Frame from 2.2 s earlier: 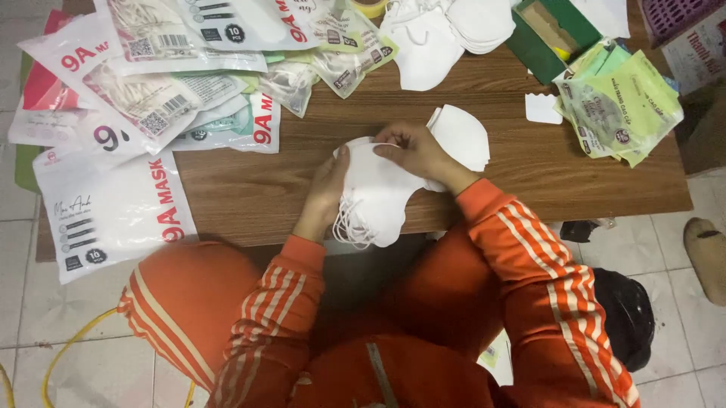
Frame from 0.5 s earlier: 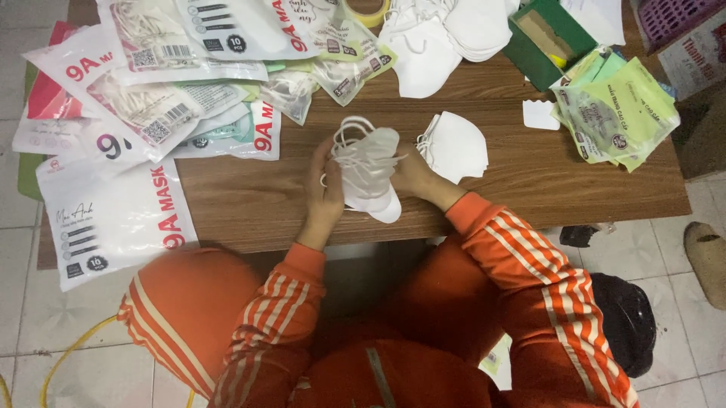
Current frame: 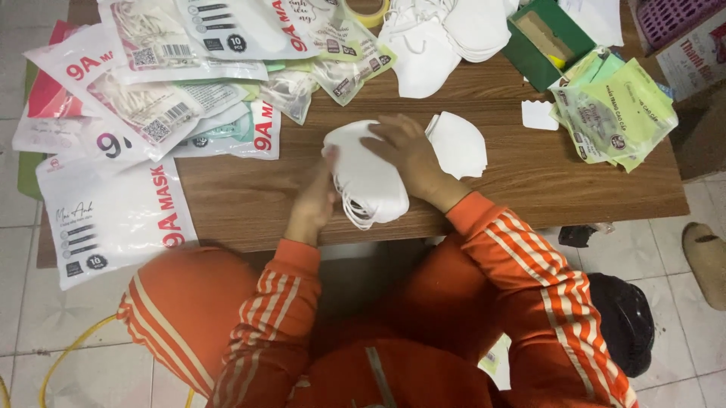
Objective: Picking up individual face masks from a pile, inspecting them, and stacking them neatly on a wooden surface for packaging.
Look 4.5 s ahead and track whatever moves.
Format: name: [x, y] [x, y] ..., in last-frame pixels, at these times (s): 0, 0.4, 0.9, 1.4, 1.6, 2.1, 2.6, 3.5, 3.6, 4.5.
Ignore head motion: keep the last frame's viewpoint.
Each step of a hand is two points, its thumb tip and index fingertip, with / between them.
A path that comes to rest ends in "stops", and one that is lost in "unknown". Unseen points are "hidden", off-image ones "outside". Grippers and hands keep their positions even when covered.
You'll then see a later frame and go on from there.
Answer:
thick stack of white masks: [366, 176] [361, 173] [362, 161] [347, 185] [347, 186] [343, 185] [339, 184] [345, 185] stops
left hand: [332, 144]/[335, 150] [353, 164]/[346, 154] [331, 142]/[320, 131] [312, 138]/[346, 143] [314, 135]/[341, 144] [313, 142]/[343, 147] [313, 145]/[342, 150] [316, 139]/[344, 146] stops
right hand: [373, 153]/[360, 139] [391, 134]/[390, 105] [360, 168]/[367, 145] [369, 169]/[354, 158] [364, 174]/[351, 158] [364, 167]/[352, 139] [363, 176]/[350, 144] [361, 178]/[348, 164] [362, 180]/[348, 162] [360, 190]/[349, 162]

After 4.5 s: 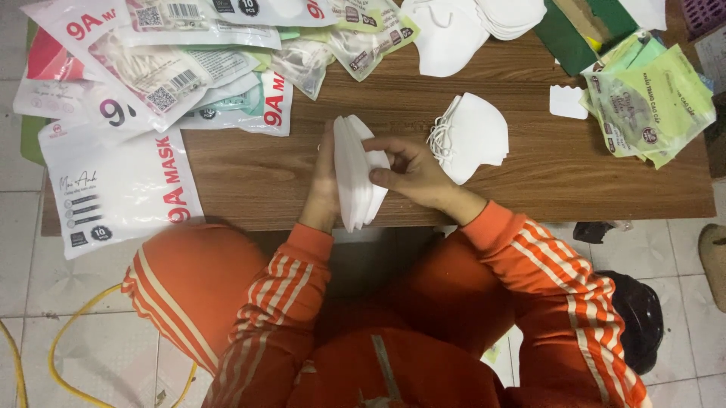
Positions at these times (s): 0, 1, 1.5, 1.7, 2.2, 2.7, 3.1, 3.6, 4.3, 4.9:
thick stack of white masks: [357, 171] [358, 172] [358, 170] [360, 170] [361, 171] [361, 169] [361, 171] [373, 161] [369, 124] [344, 130]
left hand: [329, 116]/[359, 126] [329, 116]/[354, 123] [326, 112]/[357, 120] [329, 115]/[361, 124] [327, 116]/[353, 125] [328, 116]/[357, 123] [331, 115]/[360, 127] [344, 122]/[340, 118] [365, 146]/[356, 126] [347, 155]/[337, 152]
right hand: [372, 177]/[362, 146] [371, 168]/[362, 125] [368, 173]/[358, 149] [368, 171]/[356, 137] [369, 176]/[360, 155] [373, 166]/[359, 147] [370, 170]/[360, 144] [380, 160]/[377, 126] [402, 136]/[412, 111] [555, 112]/[559, 103]

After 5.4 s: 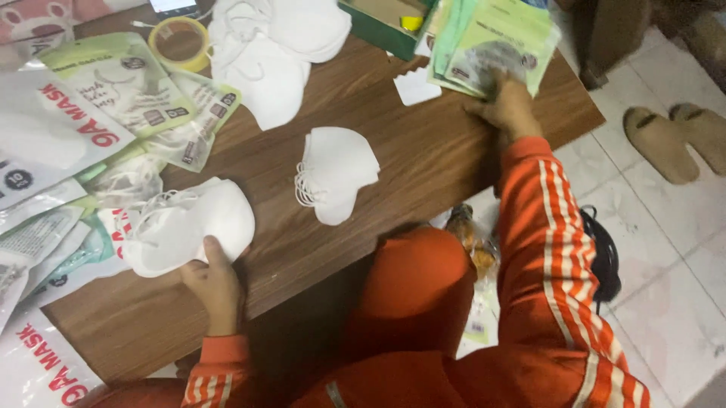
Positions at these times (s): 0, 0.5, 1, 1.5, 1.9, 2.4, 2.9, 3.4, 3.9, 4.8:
thick stack of white masks: [191, 227] [194, 230] [172, 234] [152, 252] [242, 196] [288, 191] [279, 203] [276, 227] [268, 248] [274, 293]
light green mask pouch: [501, 51] [508, 45] [316, 164] [162, 277] [190, 270] [197, 265] [179, 264] [200, 266] [199, 270] [185, 265]
left hand: [209, 242]/[200, 234] [217, 246]/[206, 242] [192, 234]/[194, 248] [155, 259]/[155, 252] [228, 240]/[216, 232] [259, 240]/[232, 219] [249, 241]/[234, 224] [249, 240]/[240, 236] [241, 245]/[230, 246] [232, 250]/[236, 247]
right hand: [469, 111]/[488, 67] [496, 75]/[504, 77] [319, 184]/[320, 155] [164, 239]/[129, 244] [250, 198]/[264, 180] [307, 185]/[295, 153] [305, 191]/[290, 162] [302, 212]/[292, 193] [276, 237]/[272, 228] [276, 274]/[245, 258]

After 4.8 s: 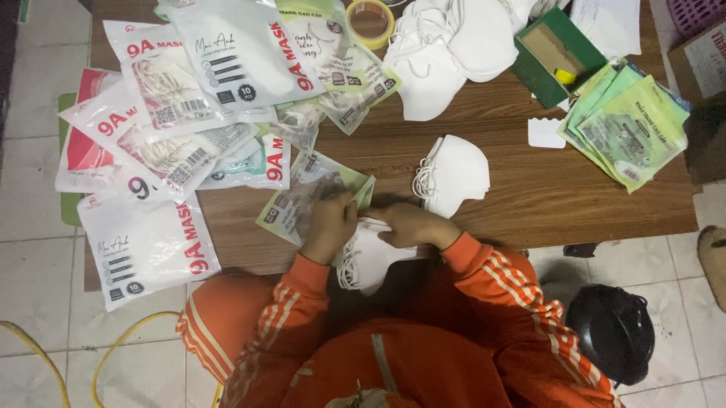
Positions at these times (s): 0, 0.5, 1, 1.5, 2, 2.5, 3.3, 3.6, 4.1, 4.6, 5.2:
thick stack of white masks: [374, 252] [383, 248] [378, 200] [369, 212] [322, 192] hidden hidden hidden hidden hidden hidden
light green mask pouch: [312, 202] [323, 203] [305, 204] [309, 199] [310, 191] [306, 218] [290, 182] [242, 83] [199, 97] stops
small stack of white masks: [455, 173] [455, 173] [455, 173] [455, 173] [455, 173] [455, 173] [455, 173] [455, 173] [455, 173] [422, 183] [432, 178]
left hand: [354, 205]/[353, 203] [335, 186]/[333, 200] [330, 181]/[332, 190] [350, 194]/[350, 190] [360, 194]/[363, 180] [383, 198]/[382, 185] [265, 188]/[247, 189] [236, 214]/[179, 206] [285, 195]/[280, 185] [376, 192]/[378, 183] [387, 200]/[385, 175]
right hand: [383, 238]/[360, 215] [395, 235]/[378, 222] [398, 198]/[392, 181] [371, 205]/[366, 186] [350, 200]/[349, 184] [347, 194]/[341, 173] [349, 195]/[348, 159] [267, 87]/[279, 58] [420, 127]/[420, 108] [420, 169]/[434, 149] [400, 190]/[400, 185]

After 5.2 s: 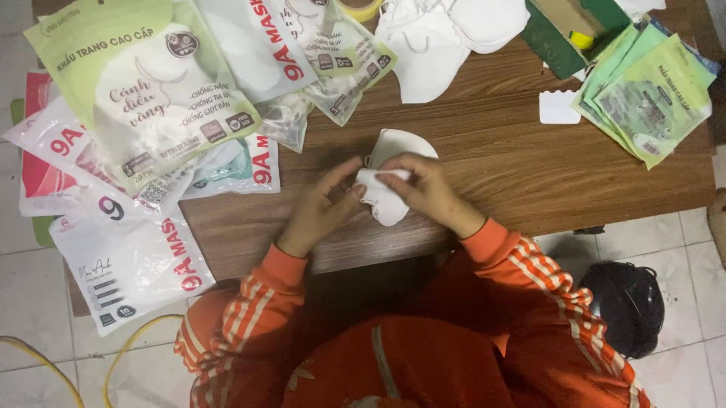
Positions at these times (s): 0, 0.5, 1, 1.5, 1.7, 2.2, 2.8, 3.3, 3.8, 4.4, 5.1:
white folded mask: [381, 181] [369, 185] [337, 183] [324, 165] [330, 169] [336, 164] hidden hidden hidden hidden hidden
white folded mask: hidden hidden [393, 176] [395, 181] [393, 181] [382, 198] [366, 215] [339, 170] [336, 168] [340, 168] hidden
white folded mask: hidden hidden hidden hidden hidden hidden hidden [390, 176] [393, 181] [391, 179] [368, 211]
left hand: [365, 190]/[362, 163] [336, 173]/[342, 179] [311, 162]/[323, 157] [313, 162]/[321, 151] [319, 164]/[325, 154] [326, 171]/[331, 162] [352, 183]/[358, 172] [323, 167]/[329, 152] [320, 165]/[325, 152] [325, 166]/[328, 152] [354, 184]/[360, 172]
right hand: [381, 176]/[380, 170] [395, 156]/[391, 154] [393, 168]/[404, 129] [409, 145]/[408, 142] [397, 168]/[399, 141] [392, 174]/[392, 164] [370, 189]/[370, 182] [393, 166]/[405, 128] [401, 148]/[401, 142] [401, 164]/[403, 138] [372, 186]/[373, 177]

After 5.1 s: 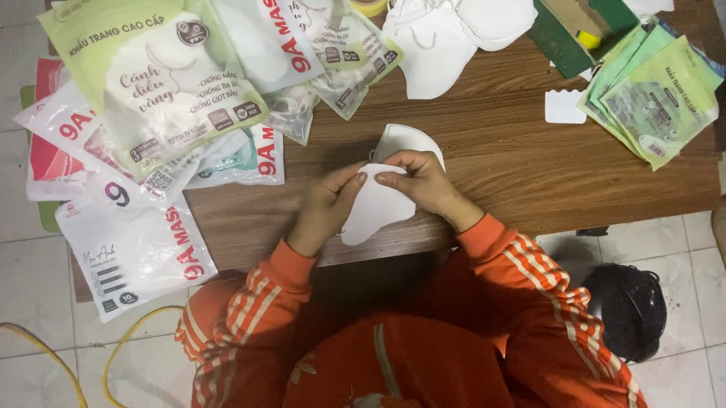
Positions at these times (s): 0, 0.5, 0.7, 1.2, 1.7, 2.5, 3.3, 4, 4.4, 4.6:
white folded mask: [374, 204] [351, 168] [350, 168] [349, 178] hidden hidden hidden hidden hidden hidden
white folded mask: hidden [398, 171] [397, 171] [382, 201] [359, 172] [351, 171] [341, 162] hidden hidden hidden
white folded mask: hidden hidden hidden hidden [395, 173] [395, 173] [393, 174] [372, 208] [344, 179] [345, 182]
left hand: [361, 176]/[368, 165] [333, 162]/[338, 148] [332, 160]/[338, 146] [343, 166]/[350, 158] [344, 167]/[348, 154] [332, 159]/[336, 147] [325, 153]/[327, 140] [363, 173]/[364, 164] [321, 155]/[321, 136] [324, 160]/[329, 133]
right hand: [379, 180]/[380, 171] [406, 154]/[414, 123] [406, 160]/[414, 125] [389, 169]/[389, 157] [392, 148]/[396, 134] [407, 152]/[408, 131] [409, 142]/[409, 138] [383, 170]/[382, 163] [400, 149]/[408, 123] [398, 156]/[406, 123]

